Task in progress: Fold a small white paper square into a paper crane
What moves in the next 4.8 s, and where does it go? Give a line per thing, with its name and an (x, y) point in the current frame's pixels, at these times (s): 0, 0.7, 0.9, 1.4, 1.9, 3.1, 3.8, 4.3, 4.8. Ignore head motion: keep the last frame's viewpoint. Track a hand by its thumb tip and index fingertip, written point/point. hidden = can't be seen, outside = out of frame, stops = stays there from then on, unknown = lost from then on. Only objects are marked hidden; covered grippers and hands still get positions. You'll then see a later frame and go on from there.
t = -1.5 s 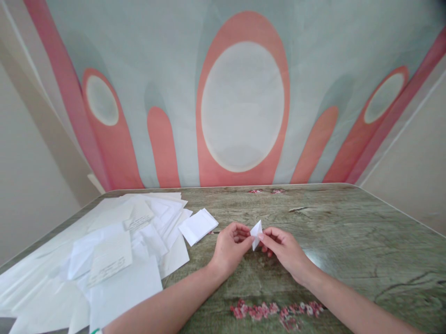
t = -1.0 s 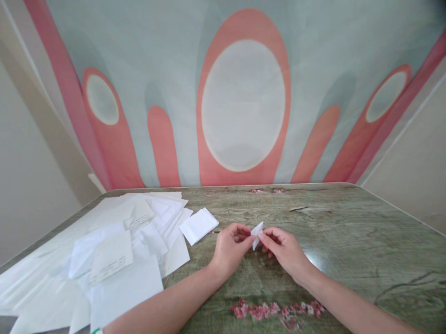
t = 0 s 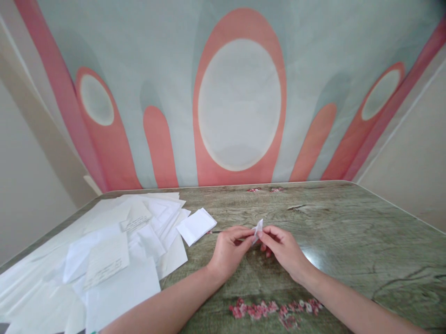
small white origami paper: (258, 231) (255, 236) (253, 240) (253, 240) (254, 238) (251, 243) (254, 241) (254, 246) (254, 245)
left hand: (256, 238)/(261, 235) (253, 235)/(254, 238) (256, 238)/(251, 231) (257, 239)/(257, 241) (256, 241)/(257, 245) (256, 243)/(256, 249) (257, 242)/(256, 249) (259, 242)/(256, 247) (258, 239)/(258, 244)

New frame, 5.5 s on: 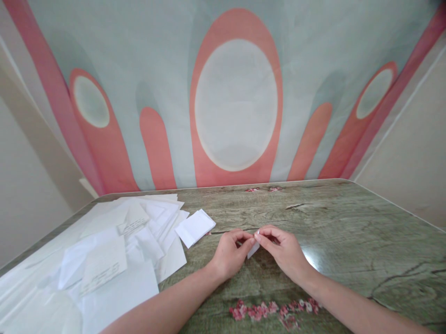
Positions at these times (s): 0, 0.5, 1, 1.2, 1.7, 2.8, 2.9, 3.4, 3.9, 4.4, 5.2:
small white origami paper: (254, 247) (255, 247) (250, 240) (253, 240) (251, 234) (254, 234) (254, 234) (251, 237) (248, 234) (249, 234) (255, 232)
left hand: (256, 239)/(258, 245) (257, 242)/(260, 248) (252, 233)/(254, 239) (253, 234)/(254, 240) (251, 231)/(252, 238) (251, 232)/(257, 232) (253, 235)/(259, 232) (254, 233)/(258, 240) (251, 230)/(254, 236) (249, 232)/(243, 228) (257, 250)/(261, 229)
right hand: (258, 236)/(257, 242) (260, 233)/(258, 239) (254, 238)/(253, 246) (256, 237)/(255, 246) (252, 242)/(255, 253) (257, 234)/(255, 248) (257, 234)/(255, 249) (256, 238)/(251, 253) (254, 244)/(247, 253) (254, 245)/(255, 247) (258, 236)/(256, 229)

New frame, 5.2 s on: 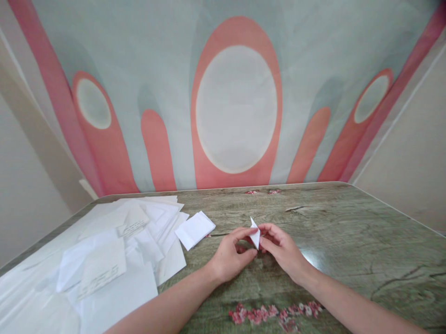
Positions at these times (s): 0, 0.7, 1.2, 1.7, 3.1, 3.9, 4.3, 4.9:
left hand: (257, 253)/(261, 232) (252, 242)/(251, 235) (254, 241)/(255, 242) (254, 243)/(256, 245) (253, 240)/(246, 233) (252, 236)/(253, 242) stops
right hand: (259, 238)/(257, 232) (255, 245)/(252, 240) (255, 244)/(251, 240) (255, 243)/(250, 240) (256, 242)/(258, 249) (253, 245)/(258, 256) (254, 244)/(263, 254) (258, 242)/(259, 246)

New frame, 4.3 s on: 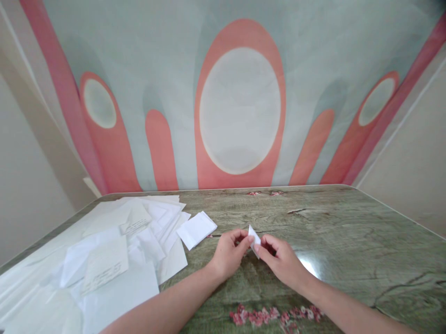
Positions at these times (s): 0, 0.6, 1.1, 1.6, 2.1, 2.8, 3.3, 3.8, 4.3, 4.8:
small white origami paper: (254, 239) (254, 238) (254, 238) (254, 238) (255, 239) (257, 241) (260, 242) (259, 241) (260, 251) (261, 258)
right hand: (255, 245)/(264, 256) (260, 243)/(260, 248) (263, 239)/(259, 245) (263, 240)/(259, 245) (260, 244)/(256, 244) (259, 243)/(255, 244) (258, 242)/(258, 246) (258, 242)/(257, 245) (257, 249)/(257, 255) (259, 257)/(261, 265)

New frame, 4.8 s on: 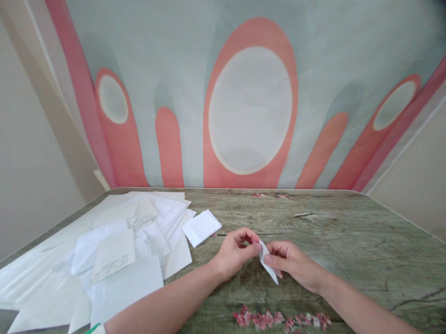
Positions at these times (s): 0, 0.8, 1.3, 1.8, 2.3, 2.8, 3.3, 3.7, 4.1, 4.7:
small white origami paper: (267, 260) (270, 261) (270, 262) (269, 264) (266, 256) (262, 255) (262, 255) (264, 252) (262, 248) (261, 253)
left hand: (263, 247)/(258, 245) (265, 246)/(261, 249) (264, 245)/(259, 247) (256, 233)/(255, 241) (260, 239)/(255, 236) (264, 246)/(259, 247) (263, 243)/(257, 248) (264, 241)/(263, 245) (265, 246)/(264, 248) (265, 247)/(266, 251)
right hand: (265, 258)/(266, 267) (267, 261)/(270, 269) (268, 261)/(273, 270) (266, 265)/(272, 274) (262, 253)/(264, 261) (259, 251)/(261, 259) (259, 253)/(261, 260) (261, 250)/(263, 256) (261, 247)/(262, 251) (265, 247)/(263, 249)

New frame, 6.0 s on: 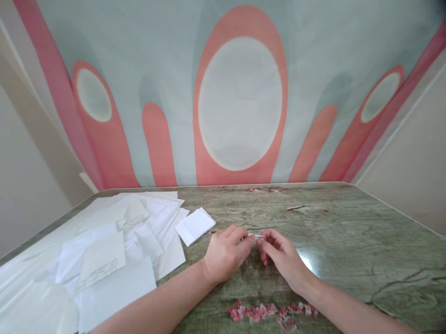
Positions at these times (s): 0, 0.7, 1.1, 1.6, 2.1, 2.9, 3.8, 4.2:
small white origami paper: (256, 238) (258, 238) (257, 238) (258, 241) (257, 244) (253, 246) stops
left hand: (252, 244)/(254, 242) (253, 248)/(257, 241) (252, 242)/(259, 241) (258, 241)/(261, 242) (260, 241)/(262, 245) (259, 240)/(258, 245) (257, 238)/(256, 241) (259, 238)/(256, 241)
right hand: (257, 238)/(262, 245) (259, 239)/(257, 245) (260, 239)/(258, 242) (262, 241)/(259, 239) (262, 240)/(261, 243) (262, 235)/(260, 238) (256, 240)/(255, 241) (254, 244)/(260, 256)

